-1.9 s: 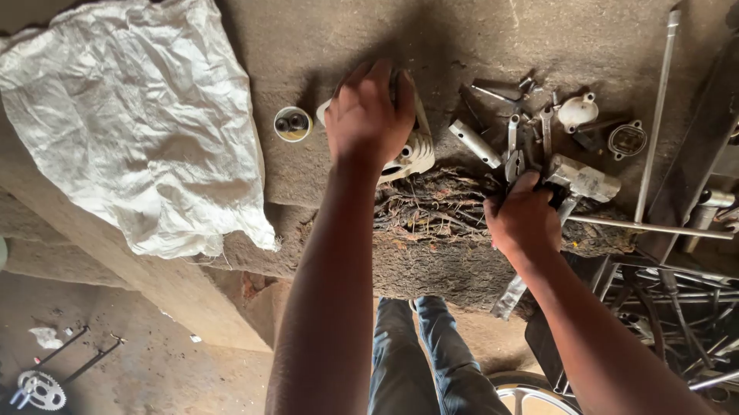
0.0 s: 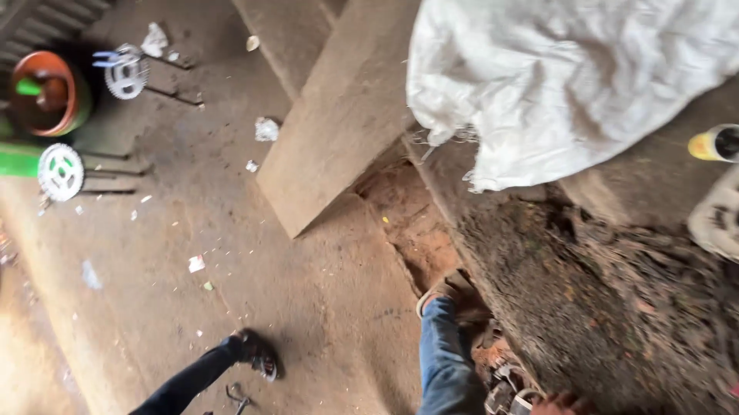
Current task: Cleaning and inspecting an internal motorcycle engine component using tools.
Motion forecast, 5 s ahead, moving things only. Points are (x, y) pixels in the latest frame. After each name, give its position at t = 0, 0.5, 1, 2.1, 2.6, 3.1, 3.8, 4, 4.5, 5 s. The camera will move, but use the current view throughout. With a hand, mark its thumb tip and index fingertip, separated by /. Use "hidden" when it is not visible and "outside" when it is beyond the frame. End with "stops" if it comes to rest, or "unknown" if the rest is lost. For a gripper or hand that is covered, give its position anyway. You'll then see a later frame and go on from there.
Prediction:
finned metal cylinder head: (722, 219) (722, 219) (722, 219) outside outside outside outside outside outside outside
red-handled pliers: hidden hidden (732, 400) outside outside outside outside outside outside outside
right hand: (544, 411)/(566, 407) outside/(593, 409) (709, 398)/outside (723, 404)/outside outside outside outside outside outside outside

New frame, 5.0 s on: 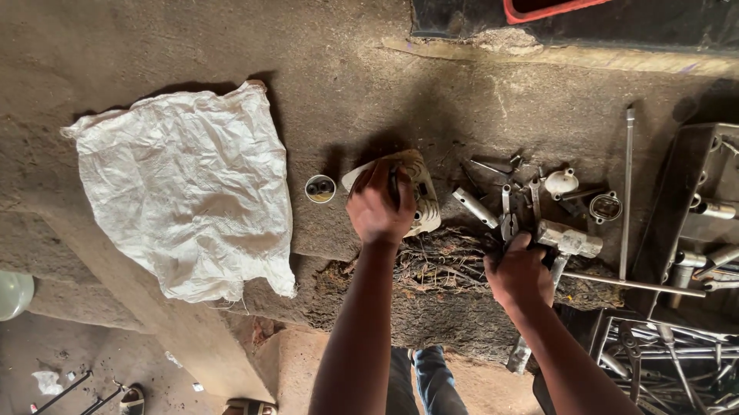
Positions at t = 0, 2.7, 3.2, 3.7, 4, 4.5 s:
finned metal cylinder head: (398, 193) (386, 244) (401, 230) (415, 210) (415, 224) (422, 212)
blue-handled pliers: hidden hidden hidden (450, 325) (457, 312) (445, 300)
red-handled pliers: (510, 233) (521, 266) stops

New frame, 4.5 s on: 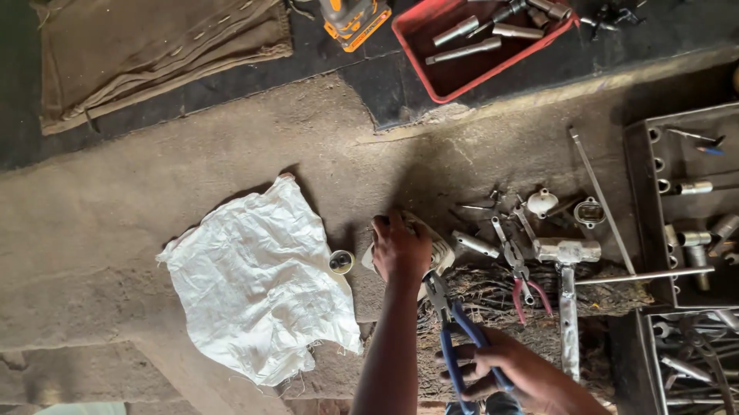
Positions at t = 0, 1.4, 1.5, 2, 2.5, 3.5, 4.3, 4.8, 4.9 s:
blue-handled pliers: (443, 305) (433, 292) (433, 290) (441, 288) (437, 280) (442, 286) (449, 282) (454, 287) (451, 289)
left hand: (416, 224)/(389, 209) (421, 222)/(391, 203) (423, 221)/(394, 204) (426, 220)/(394, 200) (421, 220)/(395, 203) (445, 319)/(434, 294) (453, 321)/(453, 318) (457, 319)/(455, 311) (456, 311)/(457, 306)
right hand: (460, 353)/(449, 335) (443, 342)/(446, 334) (436, 339)/(444, 332) (429, 337)/(438, 335) (461, 322)/(453, 309) (469, 324)/(459, 313) (462, 330)/(466, 330) (457, 329)/(459, 328) (454, 349)/(443, 326)

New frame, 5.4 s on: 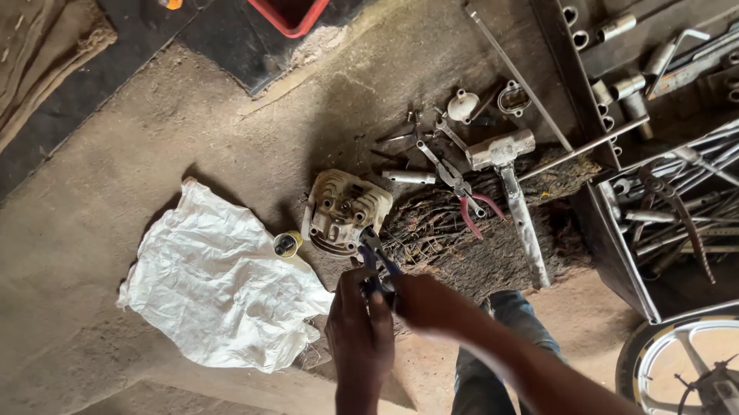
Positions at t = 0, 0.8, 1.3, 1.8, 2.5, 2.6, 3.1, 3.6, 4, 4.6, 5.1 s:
blue-handled pliers: (373, 249) (378, 254) (382, 249) (386, 235) (387, 244) (387, 246) (407, 302) (444, 291) (430, 273) (425, 286) (394, 265)
left hand: (369, 290)/(371, 275) (377, 285)/(358, 265) (340, 204)/(323, 196) (332, 199)/(336, 193) (336, 203)/(343, 199) (336, 202)/(342, 198) (334, 207)/(340, 200) (331, 204)/(341, 198) (332, 203)/(339, 197) stops
right hand: (385, 299)/(386, 291) (400, 279)/(363, 288) (405, 267)/(363, 260) (410, 259)/(368, 249) (402, 272)/(391, 275) (402, 276)/(393, 285) (448, 349)/(409, 329) (459, 347)/(443, 329) (440, 333)/(435, 299) (440, 344)/(432, 314) (442, 301)/(402, 279)

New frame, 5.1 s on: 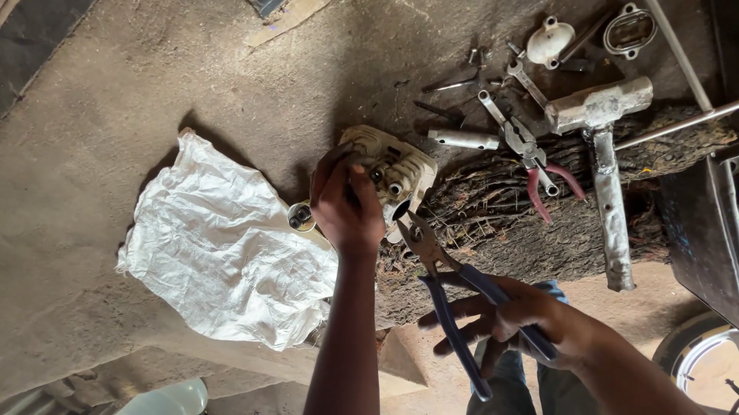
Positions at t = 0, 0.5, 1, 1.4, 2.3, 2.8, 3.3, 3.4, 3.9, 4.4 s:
blue-handled pliers: (434, 256) (429, 243) (413, 229) (408, 223) (409, 230) (415, 237) (411, 237) (412, 239) (420, 237) (423, 231)
right hand: (503, 320)/(442, 270) (485, 331)/(430, 288) (457, 295)/(415, 278) (444, 274)/(412, 273) (477, 279)/(440, 299) (433, 307)/(448, 283) (407, 353)/(392, 282) (396, 348)/(390, 279) (397, 339)/(403, 261) (403, 341)/(401, 291)

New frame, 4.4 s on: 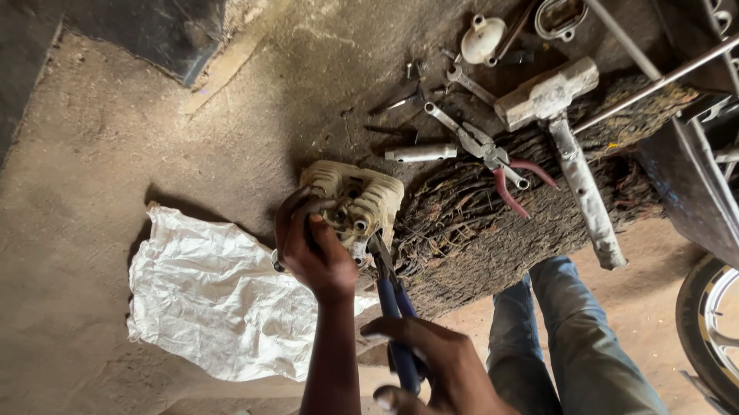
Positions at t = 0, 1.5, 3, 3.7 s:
finned metal cylinder head: (351, 212) (358, 206) (369, 201) (365, 204)
blue-handled pliers: (385, 270) (393, 260) (393, 254) (396, 264)
left hand: (310, 218)/(329, 203) (320, 216)/(333, 200) (329, 210)/(340, 197) (330, 214)/(337, 196)
right hand: (378, 391)/(376, 332) (386, 372)/(391, 364) (379, 324)/(383, 323) (395, 337)/(393, 325)

